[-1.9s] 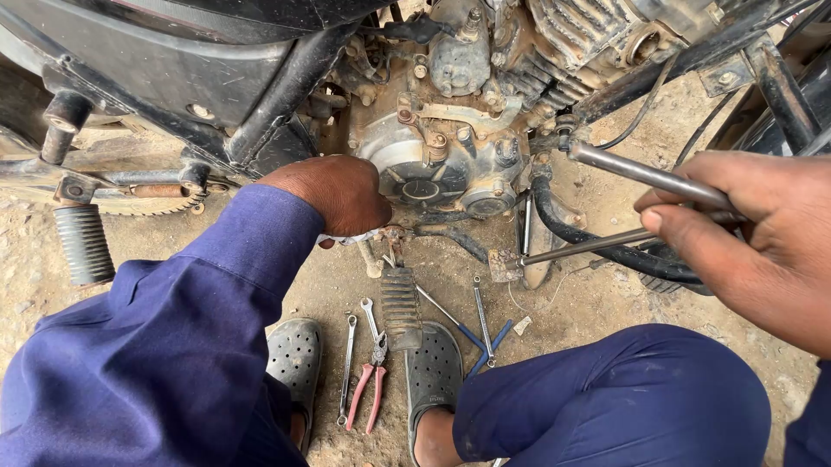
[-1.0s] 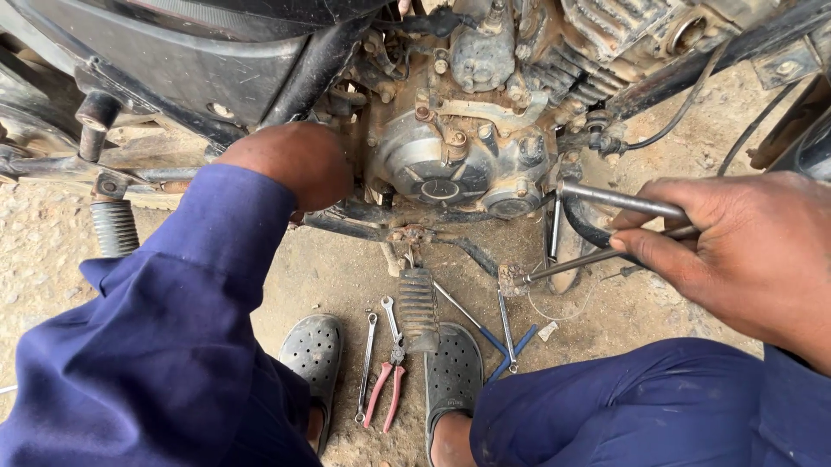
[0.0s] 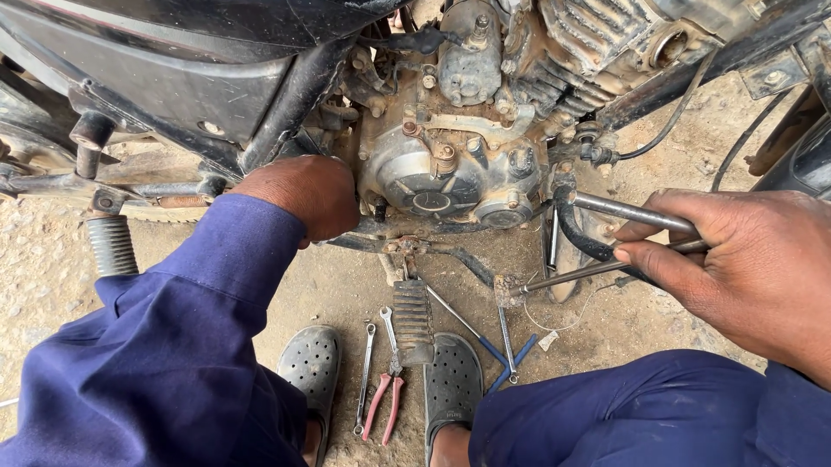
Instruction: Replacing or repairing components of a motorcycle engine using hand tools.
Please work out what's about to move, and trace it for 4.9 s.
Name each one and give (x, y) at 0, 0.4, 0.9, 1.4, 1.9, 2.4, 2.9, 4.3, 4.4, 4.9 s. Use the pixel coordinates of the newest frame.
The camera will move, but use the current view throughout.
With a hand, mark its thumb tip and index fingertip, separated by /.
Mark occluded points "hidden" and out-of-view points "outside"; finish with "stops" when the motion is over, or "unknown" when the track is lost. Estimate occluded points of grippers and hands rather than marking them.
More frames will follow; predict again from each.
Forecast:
metal T-handle socket wrench: (606, 267) (600, 269) (600, 268) (608, 277) (604, 279) (601, 279) (599, 284) (612, 277) stops
left hand: (339, 210)/(321, 225) (336, 212)/(325, 224) (346, 214)/(334, 222) (357, 226)/(349, 226) (359, 225)/(351, 226) (357, 238)/(348, 236) (389, 270)/(382, 264) (443, 353)/(444, 283) (446, 354)/(443, 283) (461, 333)/(435, 315)
right hand: (629, 261)/(632, 249) (621, 259)/(629, 250) (618, 264)/(632, 246) (624, 269)/(638, 257) (624, 271)/(636, 263) (627, 272)/(642, 265) (625, 273)/(640, 263) (638, 268)/(654, 253) stops

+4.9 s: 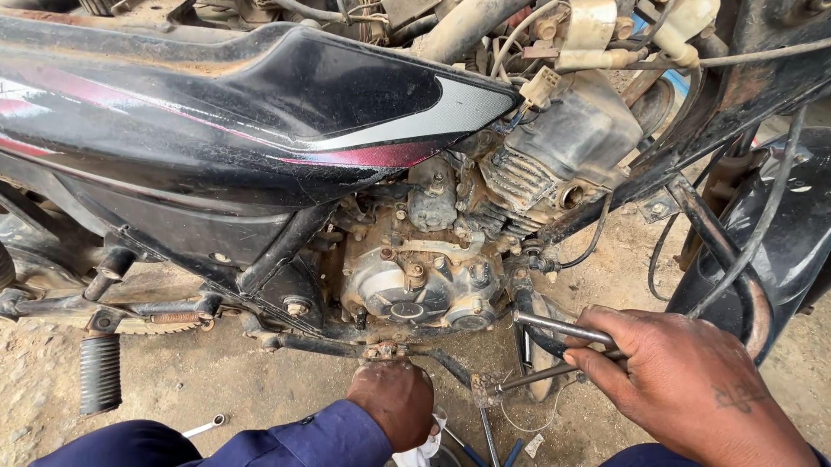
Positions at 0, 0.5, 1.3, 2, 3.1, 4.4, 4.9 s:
white cloth rag: (421, 449) (418, 460) (417, 457) (417, 457) (431, 429) (431, 435) (430, 436)
left hand: (431, 430)/(406, 411) (415, 445)/(392, 439) (414, 444)/(391, 437) (427, 453)/(395, 437) outside/(392, 434) outside/(394, 444) outside/(397, 445)

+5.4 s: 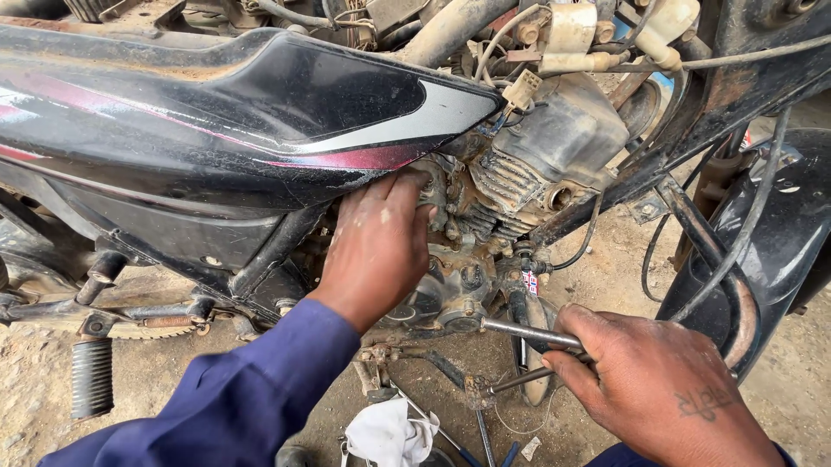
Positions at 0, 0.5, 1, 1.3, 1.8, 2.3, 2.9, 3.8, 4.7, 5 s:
metal T-handle socket wrench: (538, 374) (548, 379) (556, 389) (558, 391) (555, 390) (554, 389) (555, 389) (548, 385) stops
left hand: (429, 211)/(423, 182) (441, 186)/(431, 183) (437, 186)/(427, 180) (442, 182)/(423, 185) (436, 183)/(432, 179) (440, 187)/(429, 177) (431, 185)/(426, 176) (437, 189)/(425, 185) (422, 184)/(425, 166) (412, 179)/(410, 169)
right hand: (554, 365)/(575, 353) (570, 369)/(589, 352) (570, 376)/(588, 366) (574, 383)/(590, 368) (574, 384)/(597, 371) (574, 384)/(597, 372) (573, 382)/(593, 366) (572, 379)/(591, 363) (577, 380)/(597, 367) (577, 378)/(598, 365)

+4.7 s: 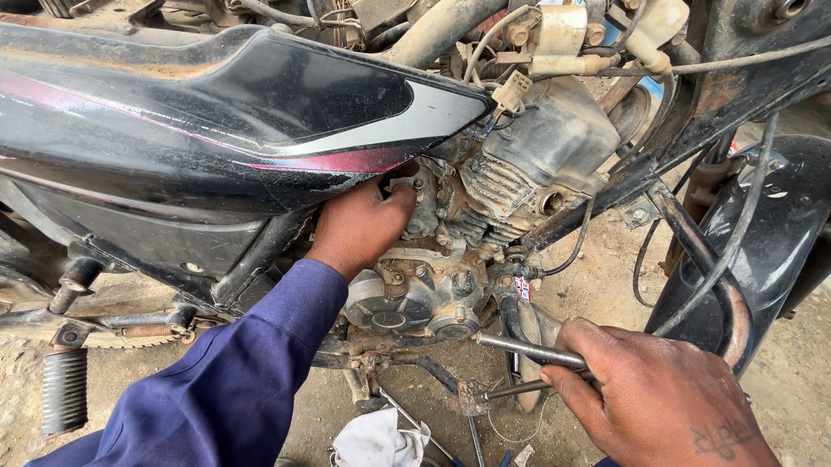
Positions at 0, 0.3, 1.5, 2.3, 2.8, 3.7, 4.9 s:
metal T-handle socket wrench: (532, 385) (531, 385) (530, 384) (531, 383) (531, 383) (531, 382) (608, 369)
left hand: (407, 189)/(409, 172) (397, 184)/(396, 173) (392, 184)/(401, 173) (392, 185)/(403, 177) (393, 183)/(405, 175) (413, 202)/(419, 155) (413, 183)/(411, 169)
right hand: (556, 382)/(576, 369) (556, 380)/(577, 367) (554, 376)/(572, 362) (553, 379)/(572, 364) (555, 379)/(575, 367) (556, 377)/(577, 364) (632, 365)/(660, 359)

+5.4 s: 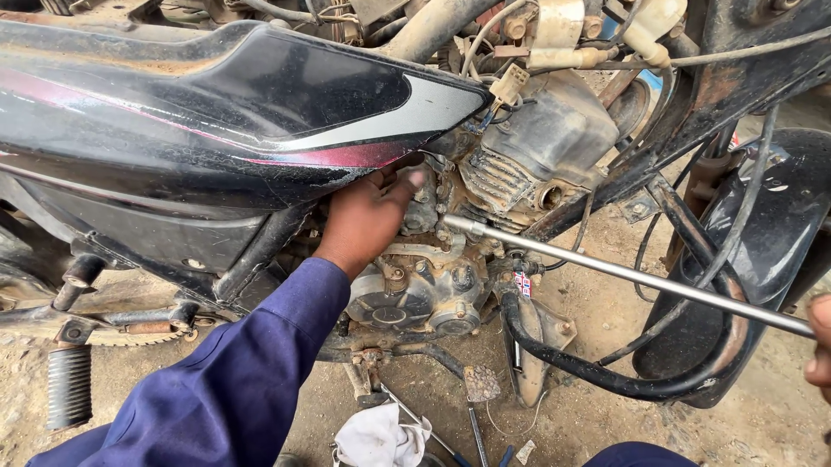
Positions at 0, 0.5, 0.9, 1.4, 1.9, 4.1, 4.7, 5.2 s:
metal T-handle socket wrench: (607, 332) (607, 296) (607, 269) hidden hidden (778, 251) (788, 261) (704, 278)
left hand: (419, 181)/(418, 165) (411, 177)/(409, 172) (433, 189)/(419, 185) (441, 185)/(418, 184) (443, 192)/(426, 174) (813, 207)/outside (800, 237)/(830, 313) (820, 282)/outside

